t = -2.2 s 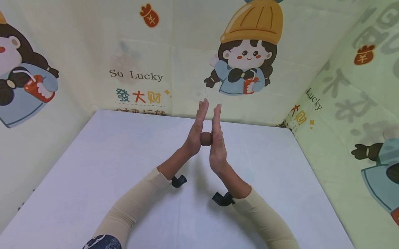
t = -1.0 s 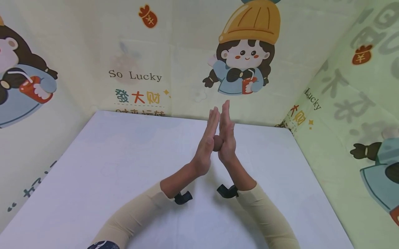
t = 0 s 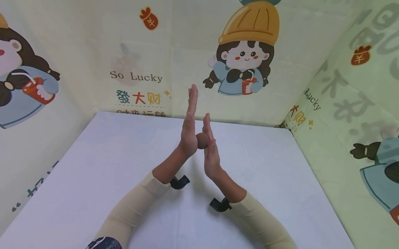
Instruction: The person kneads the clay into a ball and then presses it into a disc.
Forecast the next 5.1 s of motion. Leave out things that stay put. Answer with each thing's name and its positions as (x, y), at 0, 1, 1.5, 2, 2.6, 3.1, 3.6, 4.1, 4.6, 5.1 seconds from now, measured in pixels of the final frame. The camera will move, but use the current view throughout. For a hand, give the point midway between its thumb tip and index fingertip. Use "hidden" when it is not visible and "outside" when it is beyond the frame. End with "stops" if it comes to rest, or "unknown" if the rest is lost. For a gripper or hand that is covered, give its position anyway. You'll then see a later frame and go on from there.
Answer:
brown clay ball: (202, 141) (208, 141) (218, 142) (215, 145) (206, 146) (199, 144) (202, 145) (211, 146) (220, 147) (220, 147)
left hand: (193, 100) (207, 115) (215, 125) (211, 122) (197, 110) (185, 100) (195, 108) (209, 120) (218, 130) (219, 127)
right hand: (210, 127) (221, 117) (234, 108) (228, 113) (214, 127) (207, 136) (212, 133) (223, 123) (237, 114) (232, 114)

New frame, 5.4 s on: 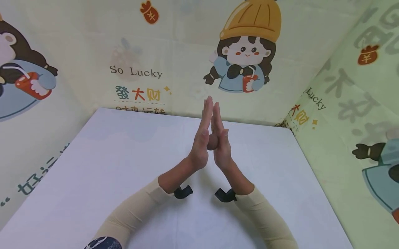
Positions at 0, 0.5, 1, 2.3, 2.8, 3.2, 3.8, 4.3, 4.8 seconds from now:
brown clay ball: (213, 142) (202, 139) (202, 139) (222, 141) (213, 141) (204, 138) (201, 135) (210, 138) (217, 138)
left hand: (208, 113) (191, 95) (198, 101) (220, 127) (211, 115) (198, 100) (198, 100) (210, 114) (216, 123)
right hand: (221, 115) (209, 127) (213, 125) (240, 103) (221, 114) (212, 121) (212, 122) (222, 113) (231, 104)

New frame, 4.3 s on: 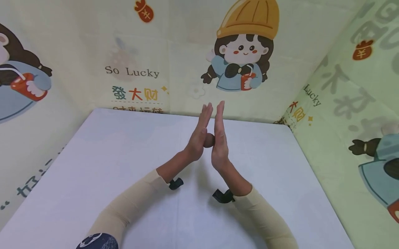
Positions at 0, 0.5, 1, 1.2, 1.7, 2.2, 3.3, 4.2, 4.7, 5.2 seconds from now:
brown clay ball: (209, 140) (216, 141) (213, 141) (210, 140) (203, 136) (199, 134) (214, 139) (209, 140) (201, 137) (201, 138)
left hand: (208, 116) (215, 125) (212, 119) (208, 113) (194, 96) (188, 88) (212, 120) (205, 111) (191, 96) (195, 100)
right hand: (221, 115) (230, 106) (223, 110) (218, 113) (212, 119) (208, 125) (230, 108) (217, 116) (208, 126) (212, 125)

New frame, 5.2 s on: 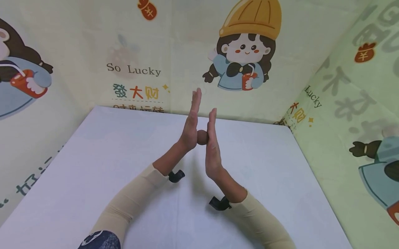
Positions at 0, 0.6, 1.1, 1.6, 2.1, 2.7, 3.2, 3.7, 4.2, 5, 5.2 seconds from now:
brown clay ball: (202, 138) (214, 141) (215, 142) (209, 141) (199, 138) (199, 138) (207, 139) (216, 140) (213, 142) (201, 137) (200, 137)
left hand: (197, 100) (214, 120) (213, 122) (205, 114) (191, 98) (194, 101) (207, 112) (213, 122) (209, 120) (190, 96) (192, 99)
right hand: (213, 125) (229, 113) (228, 111) (216, 117) (207, 125) (206, 127) (218, 118) (231, 107) (223, 114) (211, 125) (212, 124)

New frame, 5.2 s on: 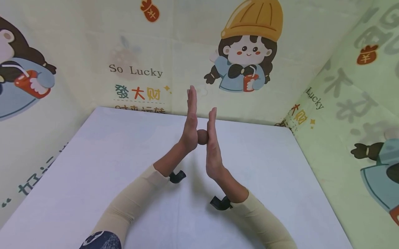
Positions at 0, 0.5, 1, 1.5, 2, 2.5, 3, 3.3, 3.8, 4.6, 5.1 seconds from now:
brown clay ball: (202, 137) (213, 139) (219, 140) (215, 140) (205, 138) (201, 138) (208, 139) (211, 140) (218, 141) (212, 141) (205, 141)
left hand: (194, 99) (210, 114) (217, 122) (212, 117) (196, 99) (194, 97) (207, 108) (211, 114) (215, 124) (210, 116) (200, 105)
right hand: (214, 124) (226, 114) (235, 108) (225, 113) (214, 123) (210, 127) (219, 120) (223, 116) (234, 107) (220, 114) (212, 123)

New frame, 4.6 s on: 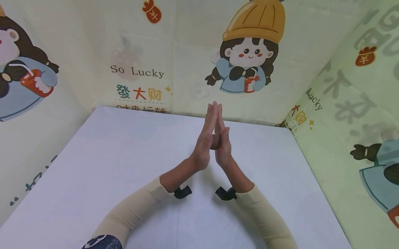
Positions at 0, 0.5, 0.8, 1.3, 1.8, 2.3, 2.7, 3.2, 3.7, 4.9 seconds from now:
brown clay ball: (215, 142) (208, 142) (206, 141) (206, 140) (210, 141) (215, 139) (218, 139) (218, 138) (214, 135) hidden
left hand: (213, 118) (204, 107) (200, 104) (201, 106) (209, 114) (213, 118) (216, 123) (218, 119) (213, 110) (223, 128)
right hand: (223, 115) (215, 124) (214, 128) (215, 127) (220, 122) (226, 113) (234, 106) (232, 107) (224, 110) (217, 140)

